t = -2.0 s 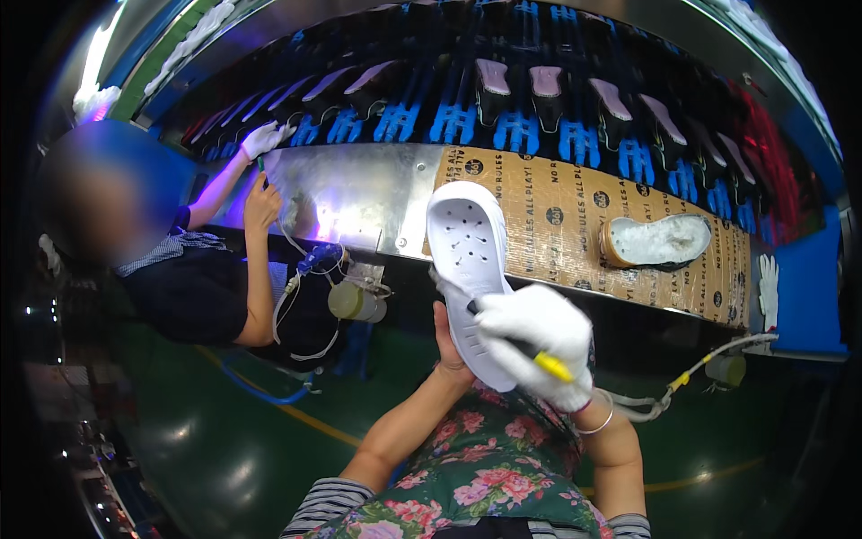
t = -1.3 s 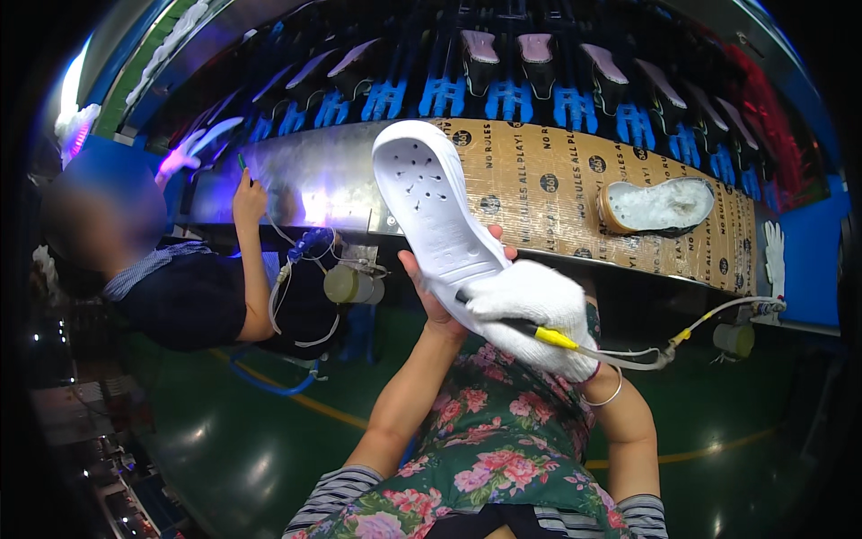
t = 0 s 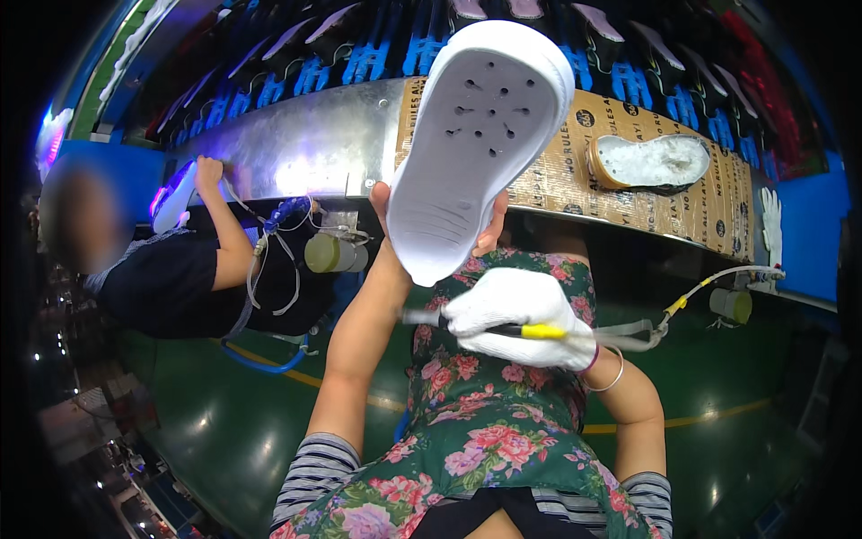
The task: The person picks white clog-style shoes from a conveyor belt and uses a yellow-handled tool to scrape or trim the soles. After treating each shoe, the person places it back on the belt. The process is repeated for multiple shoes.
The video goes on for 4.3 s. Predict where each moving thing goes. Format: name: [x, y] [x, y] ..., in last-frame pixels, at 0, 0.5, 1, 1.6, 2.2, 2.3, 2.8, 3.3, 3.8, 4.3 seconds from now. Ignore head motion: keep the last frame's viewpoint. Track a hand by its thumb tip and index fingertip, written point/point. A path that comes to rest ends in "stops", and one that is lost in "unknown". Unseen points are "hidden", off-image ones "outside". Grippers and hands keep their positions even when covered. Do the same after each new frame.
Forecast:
yellow-handled brush with tube: [492, 326] [488, 339] [491, 310] [525, 266] [499, 311] [510, 277] [570, 176] [620, 244] [561, 235] [550, 242]
white shoe sole: [467, 159] [524, 200] [474, 150] [468, 153] [480, 171] [475, 168] [489, 197] [381, 59] hidden hidden
left hand: [350, 185]/[495, 179] [398, 177]/[506, 179] [365, 173]/[505, 165] [390, 167]/[500, 143] [399, 170]/[506, 170] [397, 170]/[505, 171] [429, 201]/[513, 193] [250, 180]/[417, 55] unknown
right hand: [467, 343]/[459, 331] [471, 349]/[454, 335] [467, 317]/[460, 303] [515, 278]/[510, 260] [480, 324]/[473, 307] [486, 290]/[485, 272] [549, 177]/[550, 159] [617, 248]/[613, 222] [554, 231]/[550, 219] [541, 236]/[536, 225]

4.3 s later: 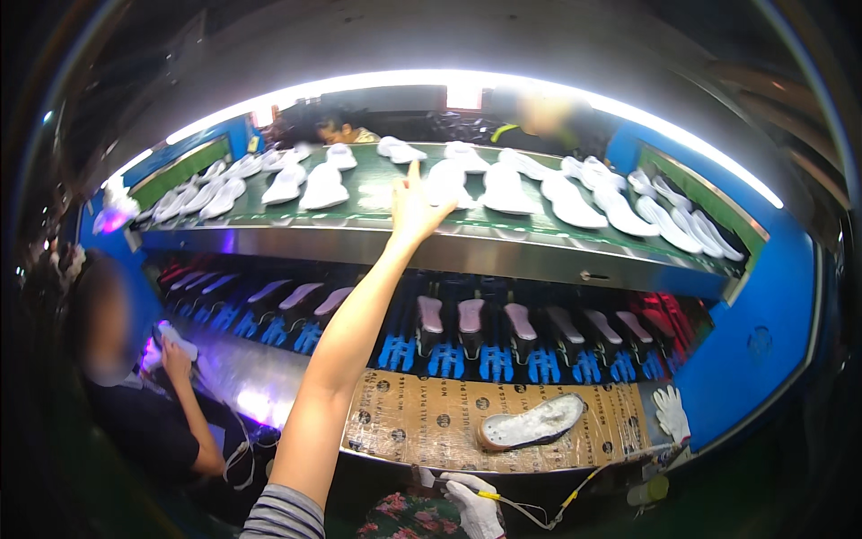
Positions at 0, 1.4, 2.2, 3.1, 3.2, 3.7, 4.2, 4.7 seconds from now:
yellow-handled brush with tube: [455, 488] [484, 452] [404, 479] [401, 486] [396, 491] [384, 512] [395, 497] [382, 522]
white shoe sole: [323, 187] [287, 376] [385, 499] [387, 500] [385, 502] [372, 488] [355, 477] [345, 456]
left hand: [453, 205]/[411, 160] [239, 356]/[229, 340] [345, 476]/[402, 481] [344, 479]/[396, 468] [344, 479]/[395, 469] [325, 470]/[378, 453] [302, 463]/[373, 452] [293, 452]/[364, 434]
right hand: [448, 484]/[445, 477] [484, 452]/[483, 440] [396, 488]/[396, 476] [392, 494]/[381, 480] [388, 496]/[377, 482] [378, 513]/[366, 500] [383, 507]/[376, 494] [373, 521]/[363, 509]

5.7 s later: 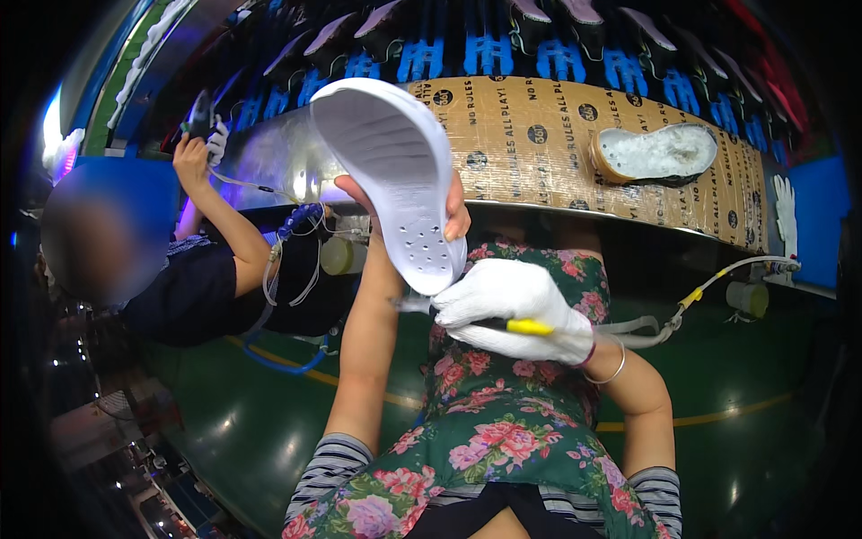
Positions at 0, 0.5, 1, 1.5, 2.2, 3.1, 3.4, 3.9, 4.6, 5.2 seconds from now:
yellow-handled brush with tube: [474, 317] [481, 310] [517, 260] [532, 224] [511, 233] [485, 267] [492, 262] [479, 310] [501, 290] [489, 310]
white shoe sole: [401, 186] [460, 200] [466, 164] [434, 217] [482, 244] [458, 221] [442, 207] [423, 192] [442, 169] [509, 183]
left hand: [317, 186]/[441, 151] [392, 168]/[502, 191] [430, 119]/[508, 137] [375, 213]/[437, 186] [432, 258]/[494, 226] [409, 246]/[481, 208] [391, 232]/[463, 186] [375, 214]/[475, 179] [356, 199]/[485, 176] [414, 159]/[529, 167]
right hand: [457, 328]/[446, 318] [465, 321]/[455, 310] [503, 268]/[496, 250] [525, 224]/[519, 207] [497, 243]/[484, 215] [472, 277]/[463, 256] [482, 275]/[468, 257] [470, 319]/[457, 301] [482, 309]/[473, 292] [486, 319]/[464, 308]

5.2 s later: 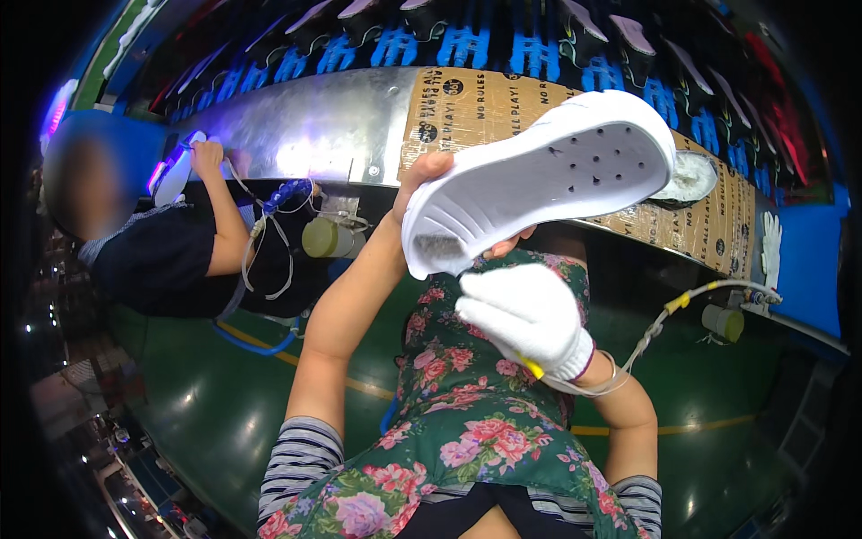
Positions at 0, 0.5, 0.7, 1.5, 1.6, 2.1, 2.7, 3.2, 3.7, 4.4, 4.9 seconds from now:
yellow-handled brush with tube: [485, 310] [480, 331] [481, 310] [546, 206] [568, 166] [606, 219] [545, 229] [544, 239] [575, 234] [515, 259] [534, 247]
white shoe sole: [532, 186] [531, 210] [517, 178] [477, 185] [480, 199] outside hidden hidden hidden hidden hidden
white shoe sole: hidden hidden hidden hidden hidden hidden hidden hidden [214, 51] [460, 299] [478, 252]
left hand: [430, 146]/[542, 171] [441, 160]/[534, 190] [399, 154]/[528, 169] [417, 174]/[500, 180] [424, 184]/[504, 191] [206, 74]/outside unknown
right hand: [479, 318]/[461, 306] [474, 342]/[459, 328] [465, 331]/[457, 316] [524, 212]/[521, 191] [539, 178]/[539, 158] [598, 220]/[599, 202] [540, 228]/[536, 215] [539, 235]/[535, 223] [572, 232]/[572, 217] [503, 266]/[501, 239] [515, 253]/[514, 229]

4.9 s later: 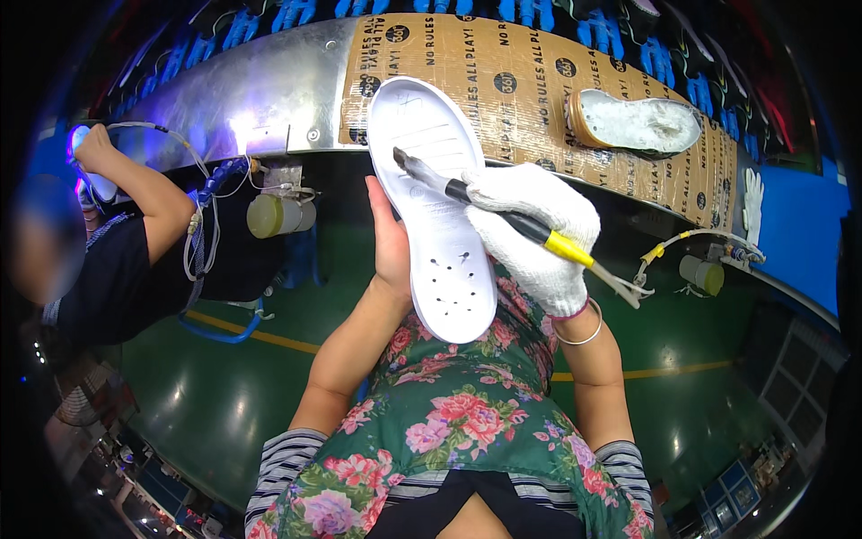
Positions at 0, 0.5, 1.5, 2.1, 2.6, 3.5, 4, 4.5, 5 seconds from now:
yellow-handled brush with tube: [496, 209] [455, 238] [443, 268] [438, 274] [438, 258] [447, 254] [510, 184] [515, 200] [472, 222]
white shoe sole: [434, 213] [429, 217] [390, 186] [364, 149] [366, 122] [473, 153] [363, 125] [445, 191] [463, 199]
left hand: [355, 181]/[449, 154] [361, 191]/[444, 163] [317, 169]/[435, 154] [281, 153]/[393, 96] [268, 119]/[416, 81] [464, 99]/[483, 125] [293, 128]/[350, 88] [379, 206]/[464, 177] [407, 213]/[471, 189]
right hand: [474, 216]/[470, 190] [449, 239]/[435, 212] [435, 268]/[419, 252] [427, 276]/[414, 262] [423, 266]/[409, 252] [435, 265]/[424, 251] [510, 184]/[502, 164] [494, 213]/[497, 185] [466, 226]/[447, 200]

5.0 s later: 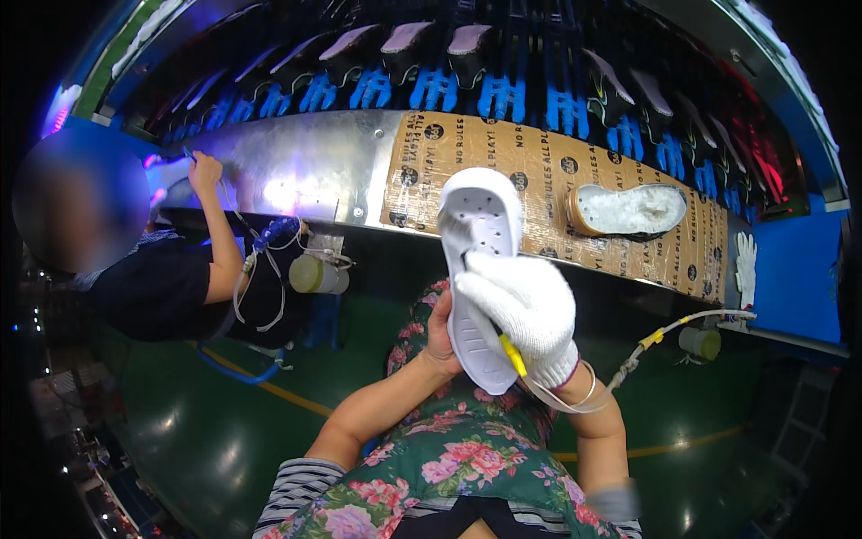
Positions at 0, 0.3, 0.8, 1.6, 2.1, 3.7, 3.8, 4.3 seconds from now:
yellow-handled brush with tube: [485, 296] [491, 287] [473, 307] [473, 313] [470, 343] [462, 355] [458, 357] [519, 270]
white shoe sole: [478, 280] [464, 272] [437, 231] [425, 210] [453, 207] [477, 204] [479, 207] [470, 229]
left hand: [431, 289]/[485, 272] [421, 283]/[476, 263] [381, 248]/[463, 217] [352, 226]/[453, 193] [370, 213]/[484, 222] [394, 187]/[504, 211] [394, 190]/[502, 210] [412, 217]/[484, 217]
right hand: [480, 300]/[467, 279] [477, 297]/[470, 274] [464, 311]/[459, 290] [456, 329]/[446, 320] [455, 349]/[453, 336] [449, 360]/[444, 348] [450, 355]/[447, 342] [507, 268]/[508, 254]

